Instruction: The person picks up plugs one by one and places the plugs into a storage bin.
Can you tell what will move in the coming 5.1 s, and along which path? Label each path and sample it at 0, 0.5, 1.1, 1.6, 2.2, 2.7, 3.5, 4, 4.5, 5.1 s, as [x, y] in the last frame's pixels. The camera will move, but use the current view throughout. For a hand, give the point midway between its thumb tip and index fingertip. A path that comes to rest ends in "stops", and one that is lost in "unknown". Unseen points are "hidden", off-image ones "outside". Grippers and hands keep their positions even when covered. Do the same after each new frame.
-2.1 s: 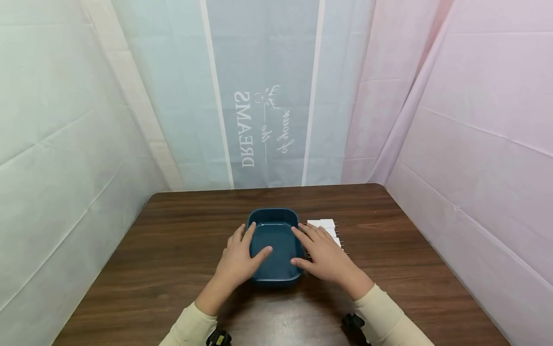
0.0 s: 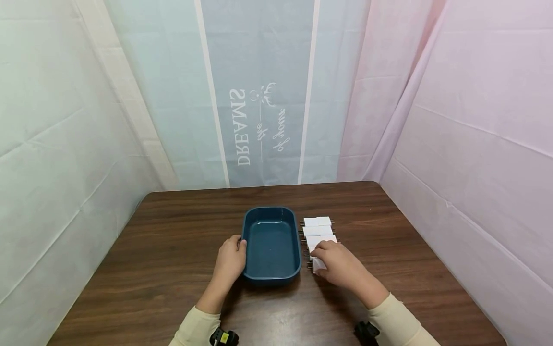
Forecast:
white charger plug: [319, 264] [319, 265] [319, 265] [319, 266] [319, 267] [318, 267] [318, 266] [320, 261] [319, 256] [313, 250]
right hand: [319, 266] [321, 267] [322, 269] [321, 269] [322, 270] [323, 271] [322, 268] [324, 264] [324, 258] [317, 253]

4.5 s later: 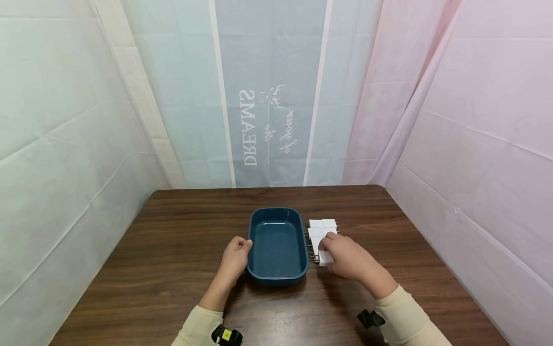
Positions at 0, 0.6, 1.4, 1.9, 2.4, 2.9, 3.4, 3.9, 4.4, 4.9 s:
white charger plug: [325, 258] [319, 251] [300, 249] [291, 252] [283, 255] [277, 258] [272, 260] [268, 263] [265, 265] [264, 267]
right hand: [330, 260] [322, 254] [303, 252] [294, 254] [284, 258] [278, 261] [273, 264] [269, 266] [266, 268] [264, 271]

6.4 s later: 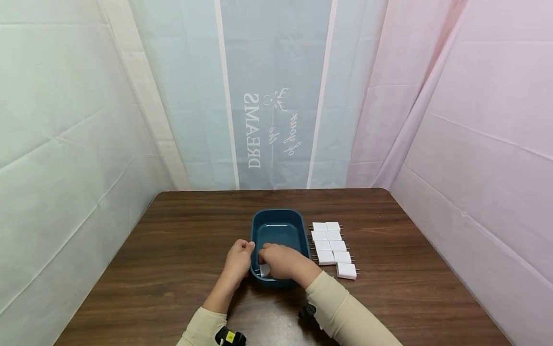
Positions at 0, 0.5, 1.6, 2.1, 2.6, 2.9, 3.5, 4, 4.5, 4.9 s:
right hand: [267, 274] [267, 274] [269, 265] [279, 261] [291, 256] [298, 255] [311, 253] [318, 253] [321, 254] [324, 256]

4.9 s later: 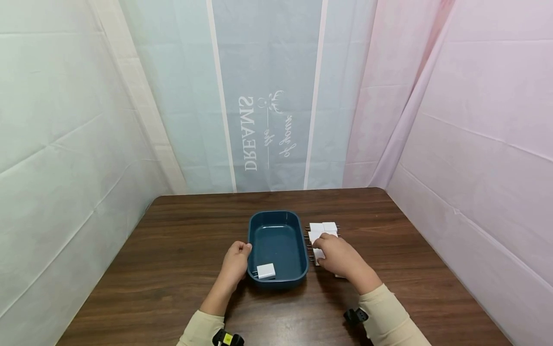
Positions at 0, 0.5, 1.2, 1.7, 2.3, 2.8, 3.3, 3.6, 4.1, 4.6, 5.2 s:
white charger plug: [319, 256] [320, 257] [319, 258] [319, 258] [318, 259] [319, 260] [318, 260] [317, 259] [318, 255] [321, 250] [320, 243]
right hand: [321, 257] [323, 260] [325, 260] [324, 260] [324, 262] [325, 262] [324, 263] [324, 262] [323, 258] [326, 253] [325, 246]

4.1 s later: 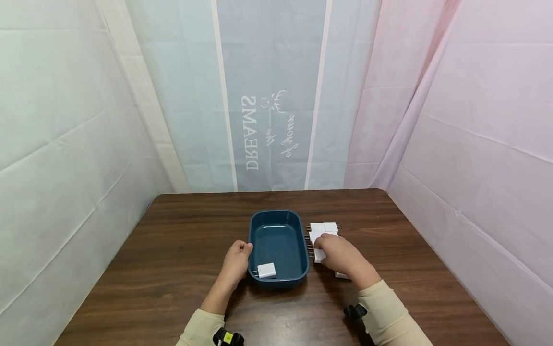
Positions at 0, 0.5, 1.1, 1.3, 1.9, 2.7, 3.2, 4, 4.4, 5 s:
white charger plug: [320, 256] [322, 251] [322, 244] [319, 241] [305, 239] [293, 241] [286, 244] [279, 249] [274, 252] [268, 255]
right hand: [324, 258] [326, 253] [326, 246] [323, 243] [308, 241] [296, 243] [289, 245] [281, 250] [276, 253] [270, 255]

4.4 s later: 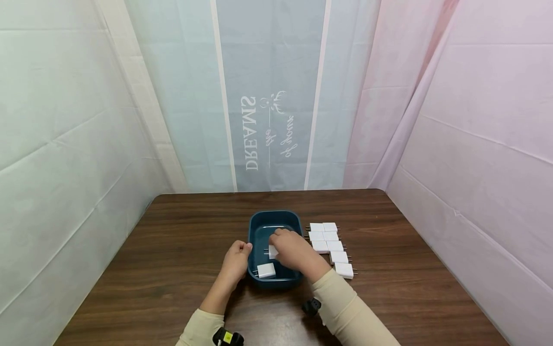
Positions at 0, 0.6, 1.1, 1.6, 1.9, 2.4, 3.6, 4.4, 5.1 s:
white charger plug: [274, 252] [268, 254] [266, 256] [264, 257] [264, 258] stops
right hand: [276, 253] [270, 255] [268, 257] [266, 256] [267, 258] [265, 261] [263, 262] [264, 260] [271, 260]

